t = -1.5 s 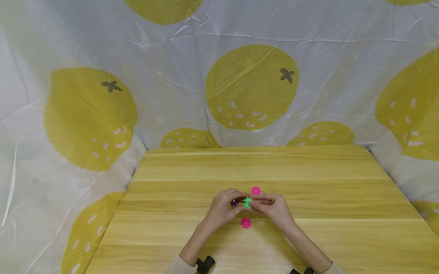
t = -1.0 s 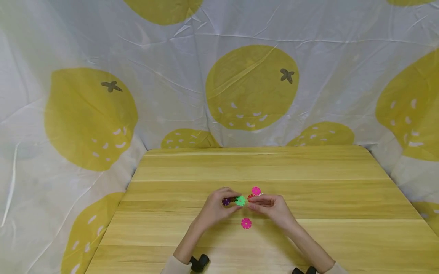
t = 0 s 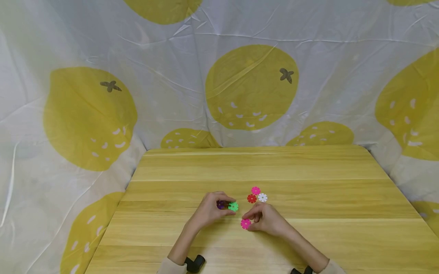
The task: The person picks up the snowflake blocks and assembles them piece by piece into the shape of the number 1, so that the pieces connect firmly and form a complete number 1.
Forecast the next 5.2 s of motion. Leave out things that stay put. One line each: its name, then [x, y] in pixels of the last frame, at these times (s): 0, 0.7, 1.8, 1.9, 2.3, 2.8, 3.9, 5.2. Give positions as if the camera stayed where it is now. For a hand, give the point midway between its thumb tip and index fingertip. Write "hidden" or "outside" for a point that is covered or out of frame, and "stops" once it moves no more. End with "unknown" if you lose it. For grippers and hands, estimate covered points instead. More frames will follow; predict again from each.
multicolored snowflake block chain: [222, 205] [223, 206] [226, 204] [226, 204] [228, 202] [229, 201] [229, 199] [229, 204]
pink snowflake block: [246, 223] [247, 222] [252, 207] [252, 206] [250, 204] stops
left hand: [231, 209] [232, 210] [236, 208] [237, 208] [238, 206] [240, 206] [240, 203] [240, 207]
right hand: [241, 225] [242, 224] [247, 206] stops

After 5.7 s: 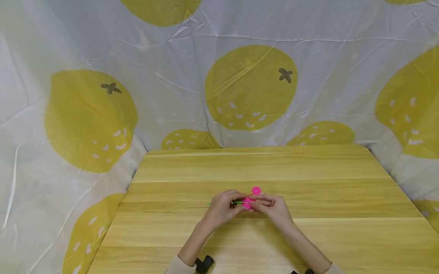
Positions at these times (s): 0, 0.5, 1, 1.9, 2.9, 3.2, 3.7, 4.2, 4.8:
white snowflake block: [262, 196] [262, 196] [262, 196] [264, 201] [263, 197] [259, 196] [256, 200] [252, 202] [252, 203]
right hand: [246, 201] [259, 197] [261, 196] [261, 203] [259, 196] [255, 195] [253, 199] [249, 203] [248, 201]

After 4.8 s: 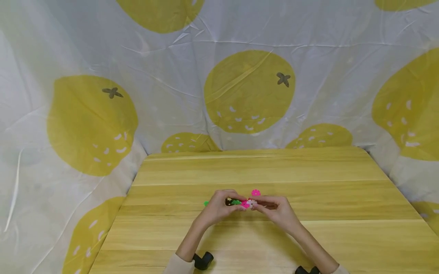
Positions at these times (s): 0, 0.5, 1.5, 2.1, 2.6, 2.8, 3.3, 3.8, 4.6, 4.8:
pink snowflake block: [245, 205] [244, 207] [240, 206] [238, 203] [232, 203] stops
white snowflake block: [251, 204] [248, 207] [246, 206] [245, 204] [239, 203] stops
right hand: [248, 203] [245, 207] [244, 205] [244, 203] [255, 196] [256, 194] [253, 194] [254, 197] stops

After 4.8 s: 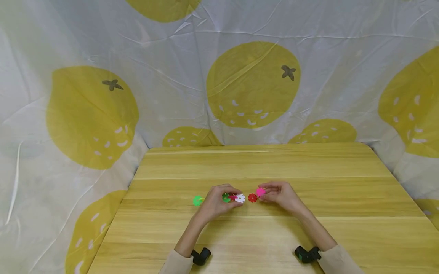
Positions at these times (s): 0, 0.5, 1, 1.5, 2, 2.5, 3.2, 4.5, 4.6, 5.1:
pink snowflake block: [261, 192] [256, 196] [253, 199] [251, 199] [250, 198] [249, 199] [249, 199] [243, 197] stops
right hand: [256, 193] [252, 196] [250, 200] [247, 200] [251, 198] stops

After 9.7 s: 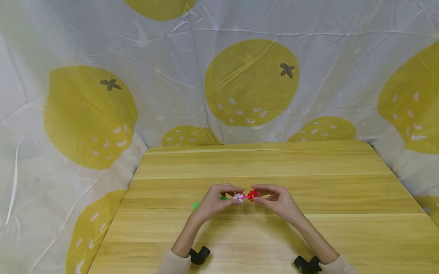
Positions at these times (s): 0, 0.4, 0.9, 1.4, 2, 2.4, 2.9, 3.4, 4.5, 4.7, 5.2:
multicolored snowflake block chain: [224, 198] [226, 198] [226, 196] [228, 193] [230, 191] [232, 197] [234, 196] [235, 190] [249, 199] stops
pink snowflake block: hidden hidden [234, 197] [235, 193] [238, 192] [239, 195] [242, 194] [240, 185] [251, 189] stops
white snowflake block: [239, 197] [241, 199] [241, 196] [243, 193] [245, 191] [246, 192] [248, 190] [246, 181] [252, 182] stops
pink snowflake block: [246, 197] [248, 197] [249, 196] [251, 193] [252, 192] [254, 191] [256, 188] [252, 178] stops
red snowflake block: [253, 195] [256, 196] [256, 195] [259, 193] [260, 192] [261, 190] [262, 186] [258, 174] [254, 167] [254, 168] [250, 171]
left hand: [239, 198] [241, 198] [238, 199] [235, 194] [229, 193] [229, 196] [232, 195] [231, 189] [246, 194] stops
right hand: [249, 195] [246, 197] [248, 196] [249, 195] [250, 194] [251, 192] [254, 187] [250, 189] [250, 190] [251, 189] [248, 194]

